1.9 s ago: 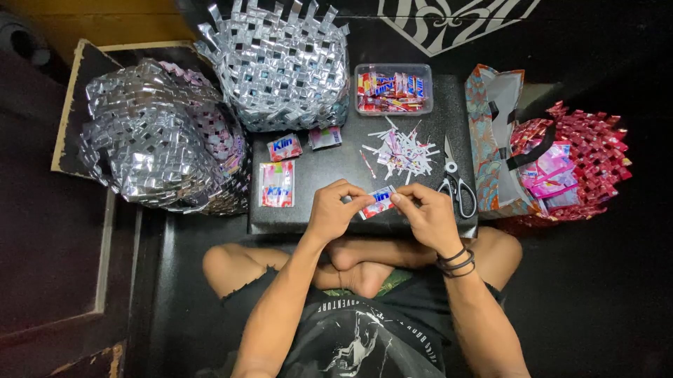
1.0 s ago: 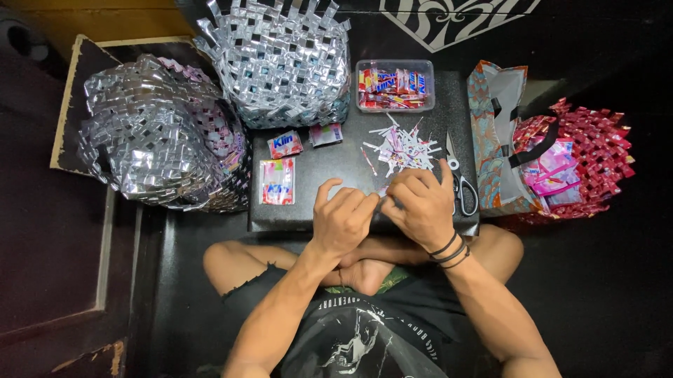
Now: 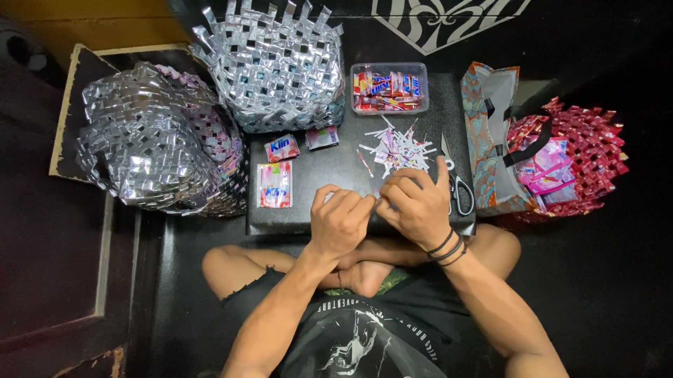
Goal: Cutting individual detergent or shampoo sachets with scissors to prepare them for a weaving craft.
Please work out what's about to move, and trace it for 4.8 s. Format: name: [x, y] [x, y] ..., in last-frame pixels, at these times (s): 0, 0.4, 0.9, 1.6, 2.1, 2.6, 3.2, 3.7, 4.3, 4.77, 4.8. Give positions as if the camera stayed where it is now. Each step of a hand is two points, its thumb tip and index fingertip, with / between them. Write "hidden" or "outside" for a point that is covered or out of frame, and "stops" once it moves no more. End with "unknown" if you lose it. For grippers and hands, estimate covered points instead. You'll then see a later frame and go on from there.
black and white scissors: [454, 178] [454, 178] [454, 178] [454, 178] [454, 178] [454, 178] [454, 178] [461, 176] [428, 234] [415, 224] [415, 224]
pink Klin detergent sachet: [376, 198] [367, 186] [366, 193] [372, 205] [370, 193] [381, 173] [384, 174] [371, 169] [375, 159] stops
left hand: [365, 199]/[372, 202] [363, 193]/[365, 203] [376, 208]/[379, 214] [370, 196]/[371, 193] [359, 179]/[358, 179] [371, 181]/[367, 175] [369, 174]/[375, 171] [374, 177]/[373, 173] [379, 176]/[373, 169] [382, 180]/[375, 171] [382, 181]/[374, 171]
right hand: [384, 190]/[384, 194] [399, 187]/[393, 196] [376, 189]/[386, 178] [375, 200]/[385, 190] [394, 190]/[388, 186] [391, 187]/[402, 167] [395, 188]/[400, 184] [443, 207]/[463, 190] [397, 248]/[401, 226] [386, 250]/[381, 229] [385, 249]/[381, 228]

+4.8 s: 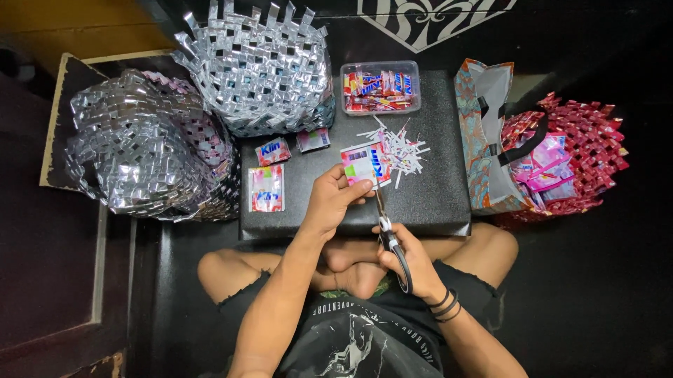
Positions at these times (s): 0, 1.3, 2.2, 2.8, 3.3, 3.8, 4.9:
black and white scissors: [389, 235] [384, 230] [379, 231] stops
pink Klin detergent sachet: [366, 166] [361, 166] [359, 172] [358, 174] [357, 176] [356, 177] [358, 184]
left hand: [371, 183]/[364, 173] [368, 182]/[358, 175] [350, 153]/[350, 154] [347, 153]/[347, 154] [347, 159]/[347, 158] [348, 159]/[348, 159] [353, 167]/[351, 166]

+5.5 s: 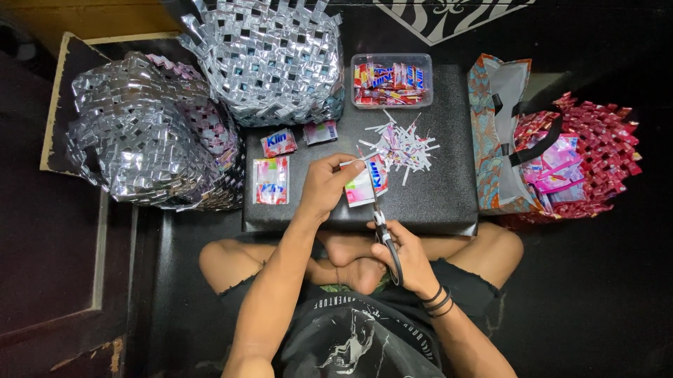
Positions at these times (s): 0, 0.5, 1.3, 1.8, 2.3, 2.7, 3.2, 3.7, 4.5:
black and white scissors: [383, 227] [383, 227] [383, 226] [382, 224] [383, 216] [456, 177] [452, 171] [401, 194] [412, 166]
pink Klin detergent sachet: [365, 181] [366, 183] [363, 190] [361, 194] [351, 186] [343, 180] [344, 184] [372, 220] [357, 186]
left hand: [362, 164]/[361, 163] [364, 166]/[363, 165] [362, 172]/[362, 172] [364, 175]/[363, 174] [351, 167]/[351, 165] [333, 167]/[341, 167] [340, 172]/[338, 165] [375, 221]/[381, 189] [369, 183]/[359, 160]
right hand: [370, 244]/[370, 227] [372, 242]/[370, 225] [370, 243]/[368, 225] [369, 240]/[368, 224] [371, 229]/[377, 214] [442, 200]/[469, 179] [451, 188]/[471, 170] [385, 217]/[397, 190] [384, 186]/[398, 166]

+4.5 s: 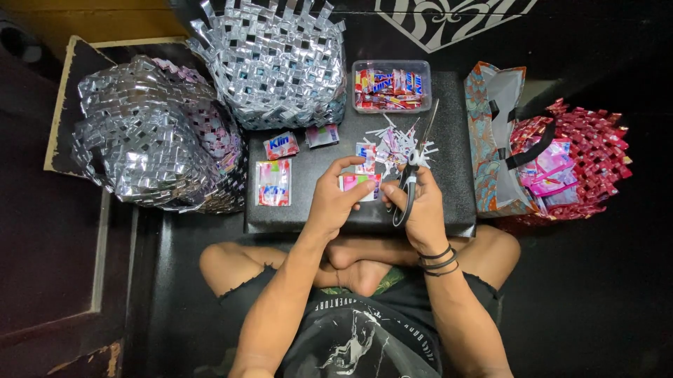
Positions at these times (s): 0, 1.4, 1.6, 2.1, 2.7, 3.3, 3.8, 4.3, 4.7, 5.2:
black and white scissors: [413, 168] [389, 224] [389, 223] [388, 220] [388, 220] [387, 220] [391, 220] [400, 187] [395, 180] [417, 155]
pink Klin detergent sachet: [361, 187] [361, 175] [361, 175] [360, 174] [361, 175] [362, 174] [365, 174] [364, 177] [357, 172] [365, 183]
left hand: [373, 184]/[362, 161] [376, 175]/[356, 153] [375, 175]/[356, 153] [374, 173]/[355, 154] [376, 174]/[357, 155] [376, 174]/[358, 155] [378, 174]/[362, 156] [375, 173]/[370, 172] [353, 163]/[365, 159] [367, 187]/[362, 184]
right hand: [386, 187]/[400, 168] [376, 239]/[375, 223] [376, 236]/[375, 222] [376, 236]/[375, 222] [377, 236]/[375, 222] [375, 235]/[374, 223] [378, 235]/[380, 223] [373, 204]/[390, 184] [368, 191]/[390, 172] [387, 172]/[402, 155]

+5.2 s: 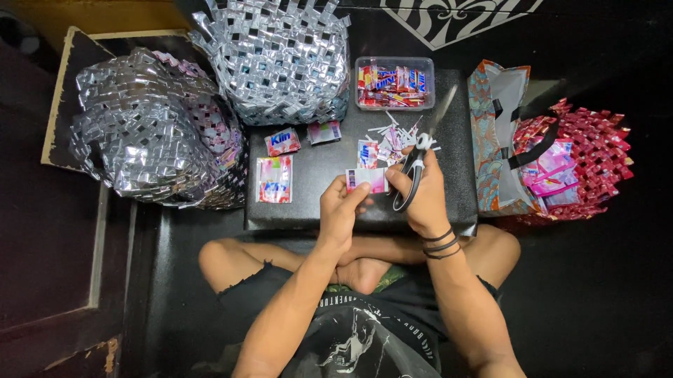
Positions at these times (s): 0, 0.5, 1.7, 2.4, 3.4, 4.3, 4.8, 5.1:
black and white scissors: [420, 153] [403, 195] [389, 220] [391, 219] [392, 162] [372, 123] [375, 113] [387, 116]
pink Klin detergent sachet: [367, 181] [361, 179] [362, 176] [366, 176] [356, 176] [328, 136] [325, 132] [324, 131]
left hand: [369, 185]/[364, 182] [372, 178]/[359, 165] [373, 177]/[362, 165] [378, 175]/[367, 164] [353, 181]/[352, 177] [325, 150]/[321, 143] [321, 143]/[323, 141] [317, 144]/[319, 139]
right hand: [389, 170]/[405, 153] [388, 212]/[390, 192] [376, 239]/[374, 222] [377, 234]/[376, 220] [367, 176]/[383, 159] [343, 138]/[363, 120] [346, 133]/[362, 117] [360, 133]/[376, 119]

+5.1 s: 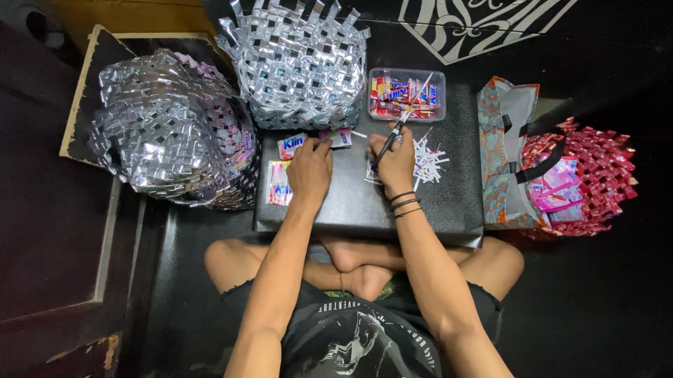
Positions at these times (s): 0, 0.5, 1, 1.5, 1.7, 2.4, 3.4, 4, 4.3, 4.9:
black and white scissors: [400, 126] [398, 127] [397, 127] [413, 131] [413, 133] [440, 137] [449, 178] [406, 223] [392, 216] [428, 205]
sachet half with blue Klin logo: [372, 168] [372, 168] [372, 168] [372, 168] [372, 168] [380, 166] [371, 169] [358, 173] [350, 175] [352, 171]
left hand: [329, 150]/[331, 145] [329, 148]/[329, 146] [329, 154]/[325, 147] [340, 148]/[333, 148] [340, 147]/[331, 147] [381, 153]/[362, 141] [366, 179]/[364, 175] [360, 180]/[353, 175] [354, 180]/[347, 174] [359, 181]/[341, 159]
right hand: [372, 141]/[388, 128] [372, 145]/[387, 131] [373, 143]/[388, 131] [390, 147]/[405, 134] [390, 149]/[405, 136] [415, 151]/[430, 138] [433, 194]/[450, 182] [416, 247]/[415, 216] [402, 239]/[399, 209] [423, 222]/[434, 202]

